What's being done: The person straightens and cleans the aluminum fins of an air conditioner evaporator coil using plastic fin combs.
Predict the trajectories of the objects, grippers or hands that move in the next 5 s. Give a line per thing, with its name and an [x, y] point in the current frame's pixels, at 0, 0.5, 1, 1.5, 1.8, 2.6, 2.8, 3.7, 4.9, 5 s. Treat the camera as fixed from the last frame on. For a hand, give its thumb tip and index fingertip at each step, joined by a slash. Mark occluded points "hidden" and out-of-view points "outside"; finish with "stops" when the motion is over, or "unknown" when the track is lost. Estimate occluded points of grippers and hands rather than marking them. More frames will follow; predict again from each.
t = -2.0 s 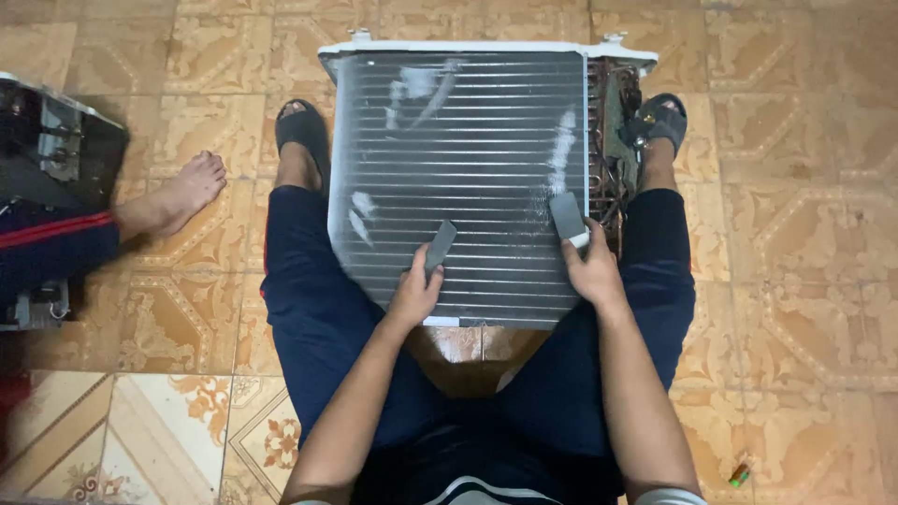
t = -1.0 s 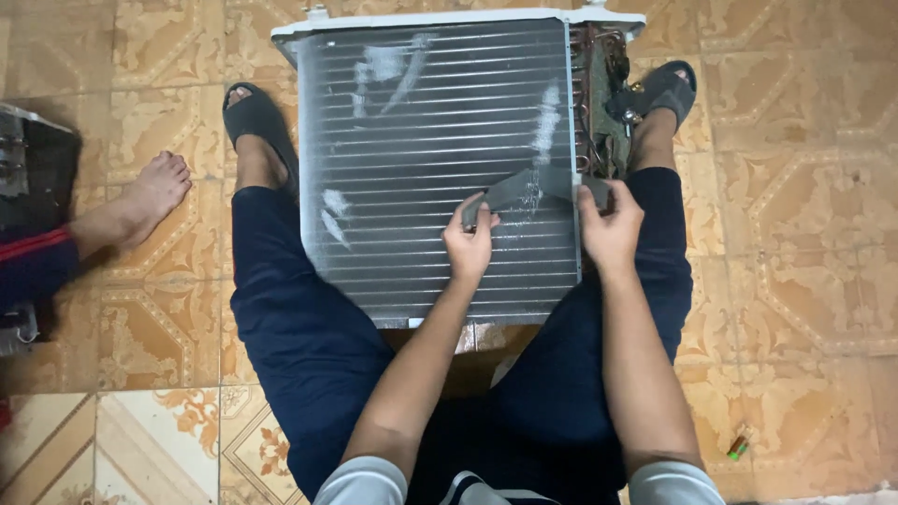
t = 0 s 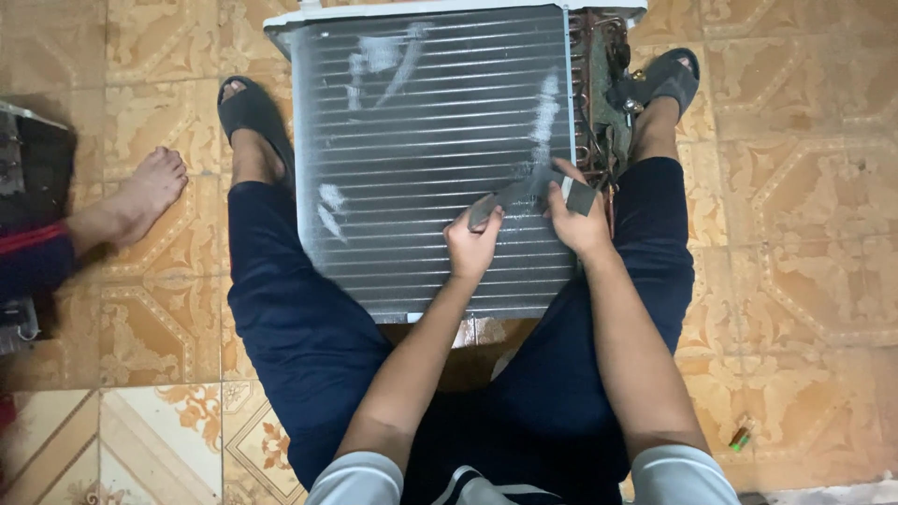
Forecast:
gray fin comb with white band: [564, 187] [561, 191] [557, 192] [554, 193] [554, 195] [550, 196] [546, 197] [560, 187] stops
left hand: [501, 208]/[493, 201] [491, 201]/[487, 203] [508, 209]/[492, 180] [503, 209]/[500, 186] [504, 209]/[501, 188] [507, 211]/[505, 188] [509, 216]/[511, 192] [504, 212]/[499, 190] stops
right hand: [551, 190]/[549, 163] [547, 192]/[543, 166] [544, 193]/[540, 166] [540, 195]/[535, 170] [538, 197]/[536, 169] [540, 195]/[534, 171] [538, 192]/[532, 170] [551, 184]/[547, 162] [541, 191]/[534, 166] [543, 187]/[535, 163]

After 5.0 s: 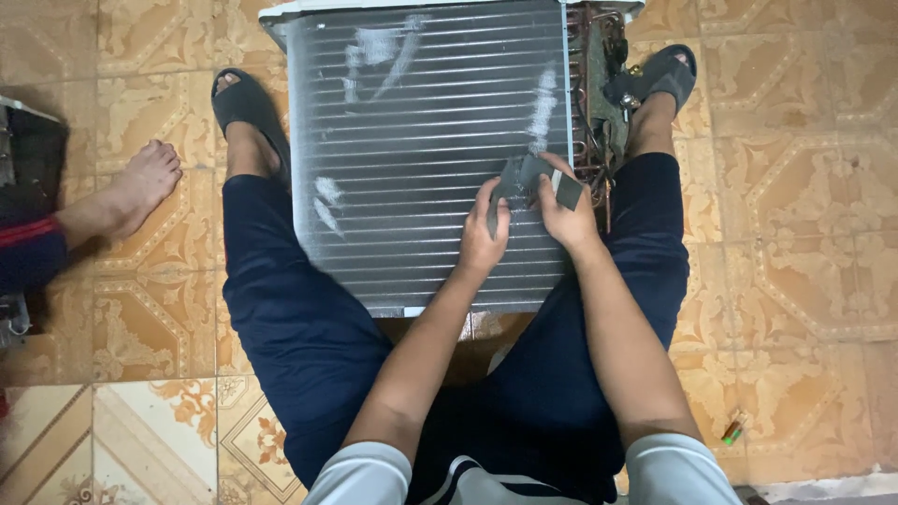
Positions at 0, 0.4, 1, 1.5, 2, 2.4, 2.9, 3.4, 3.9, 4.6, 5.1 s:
plain gray fin comb: [500, 195] [501, 195] [501, 196] [503, 198] [502, 198] [505, 198] [513, 209] [511, 208] [509, 203] [505, 200] [499, 196]
gray fin comb with white band: [553, 181] [549, 183] [551, 182] [549, 182] [548, 185] [547, 186] [540, 197] [542, 193] [556, 181] [561, 179] [579, 171]
left hand: [504, 204]/[498, 181] [505, 204]/[501, 182] [504, 206]/[500, 183] [507, 206]/[505, 182] [505, 205]/[502, 183] [508, 206]/[506, 183] [517, 210]/[518, 190] [516, 211]/[514, 195] [514, 209]/[510, 190] [511, 205]/[504, 185] [508, 203]/[501, 183]
right hand: [543, 179]/[534, 155] [539, 180]/[534, 153] [539, 182]/[531, 158] [538, 184]/[531, 159] [536, 185]/[527, 157] [538, 183]/[529, 158] [530, 192]/[517, 172] [534, 192]/[525, 169] [542, 182]/[540, 157] [548, 178]/[544, 157] [569, 168]/[568, 145]

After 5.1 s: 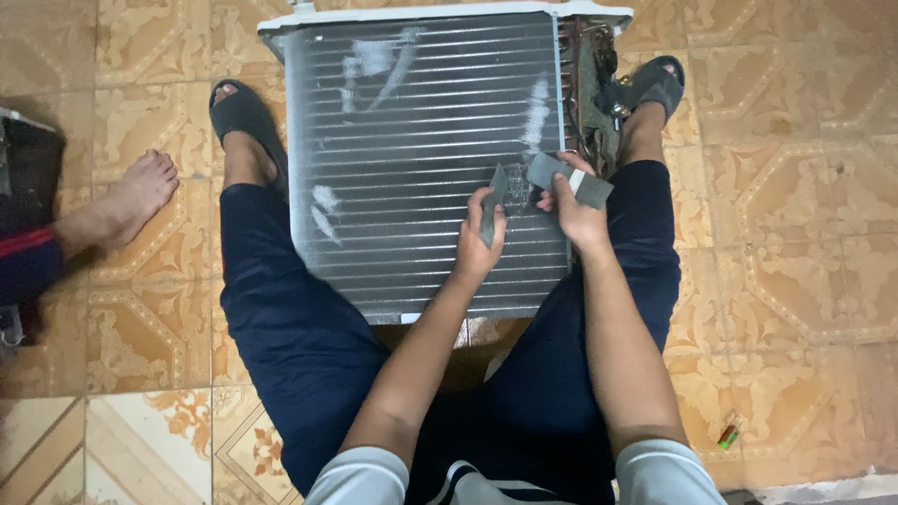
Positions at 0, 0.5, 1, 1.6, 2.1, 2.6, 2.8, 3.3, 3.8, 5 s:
gray fin comb with white band: [570, 180] [557, 187] [552, 189] stops
right hand: [561, 177]/[559, 155] [548, 187]/[542, 165] [541, 188]/[534, 169] [538, 189]/[530, 167] [541, 190]/[535, 168] stops

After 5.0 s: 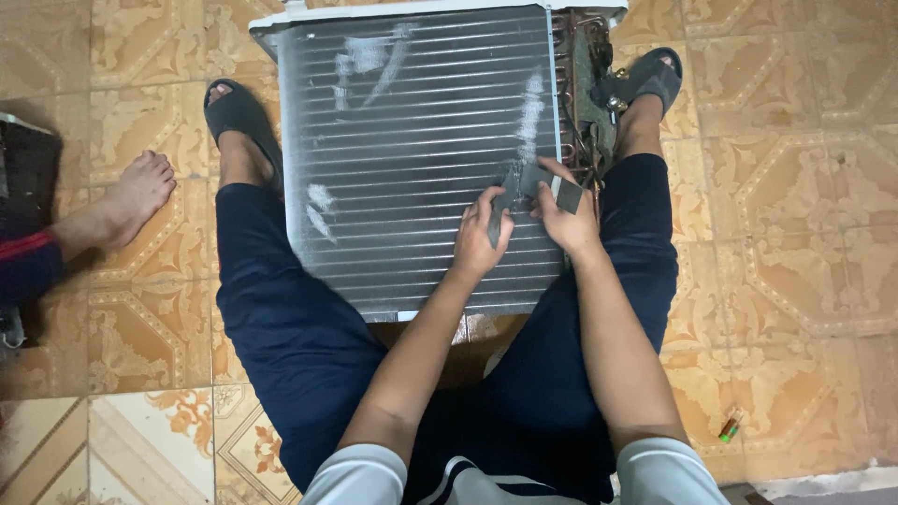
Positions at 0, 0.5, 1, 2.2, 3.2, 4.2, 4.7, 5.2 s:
gray fin comb with white band: [553, 188] [550, 190] [546, 191] [555, 185] [532, 194] [556, 186] [547, 190] [557, 186]

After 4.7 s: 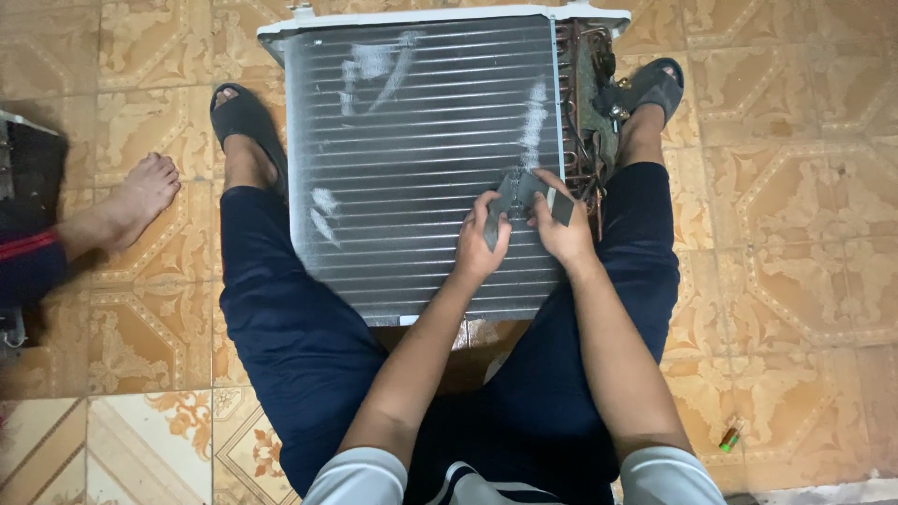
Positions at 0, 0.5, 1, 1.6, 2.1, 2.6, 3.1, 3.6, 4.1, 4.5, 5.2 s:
right hand: [538, 198]/[532, 173] [546, 192]/[544, 171] [541, 192]/[538, 170] [548, 183]/[547, 160] [528, 196]/[524, 169] [527, 198]/[520, 174] [527, 197]/[522, 173] [544, 186]/[542, 161] [527, 194]/[523, 172] stops

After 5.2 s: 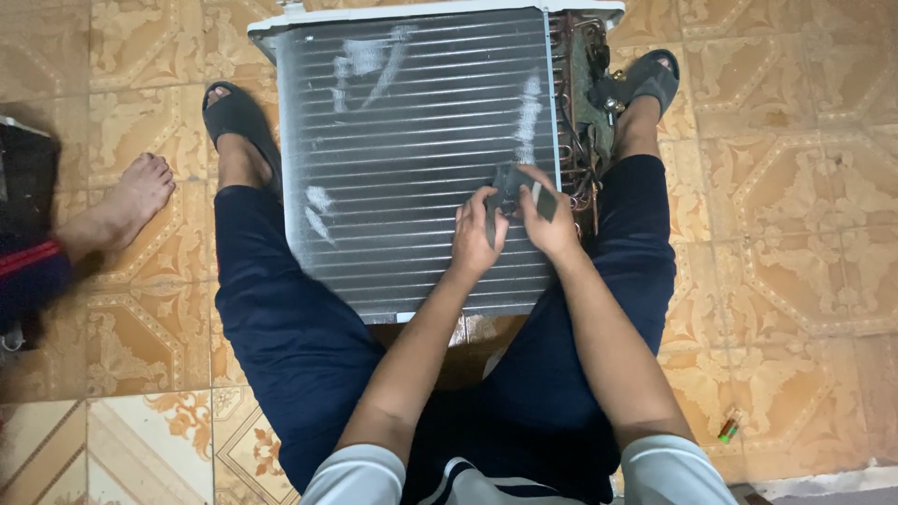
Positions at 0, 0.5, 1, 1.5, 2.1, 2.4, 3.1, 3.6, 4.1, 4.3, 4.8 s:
gray fin comb with white band: [535, 194] [551, 183] [538, 187] [535, 186] [534, 189] [534, 190] [534, 192] [531, 194] [539, 190] [549, 185] [540, 191]
right hand: [521, 192]/[514, 169] [540, 180]/[539, 157] [527, 185]/[522, 161] [525, 184]/[519, 158] [521, 186]/[517, 160] [521, 188]/[516, 163] [522, 191]/[517, 164] [520, 195]/[512, 167] [527, 188]/[520, 163] [542, 180]/[538, 155] [529, 192]/[522, 167]

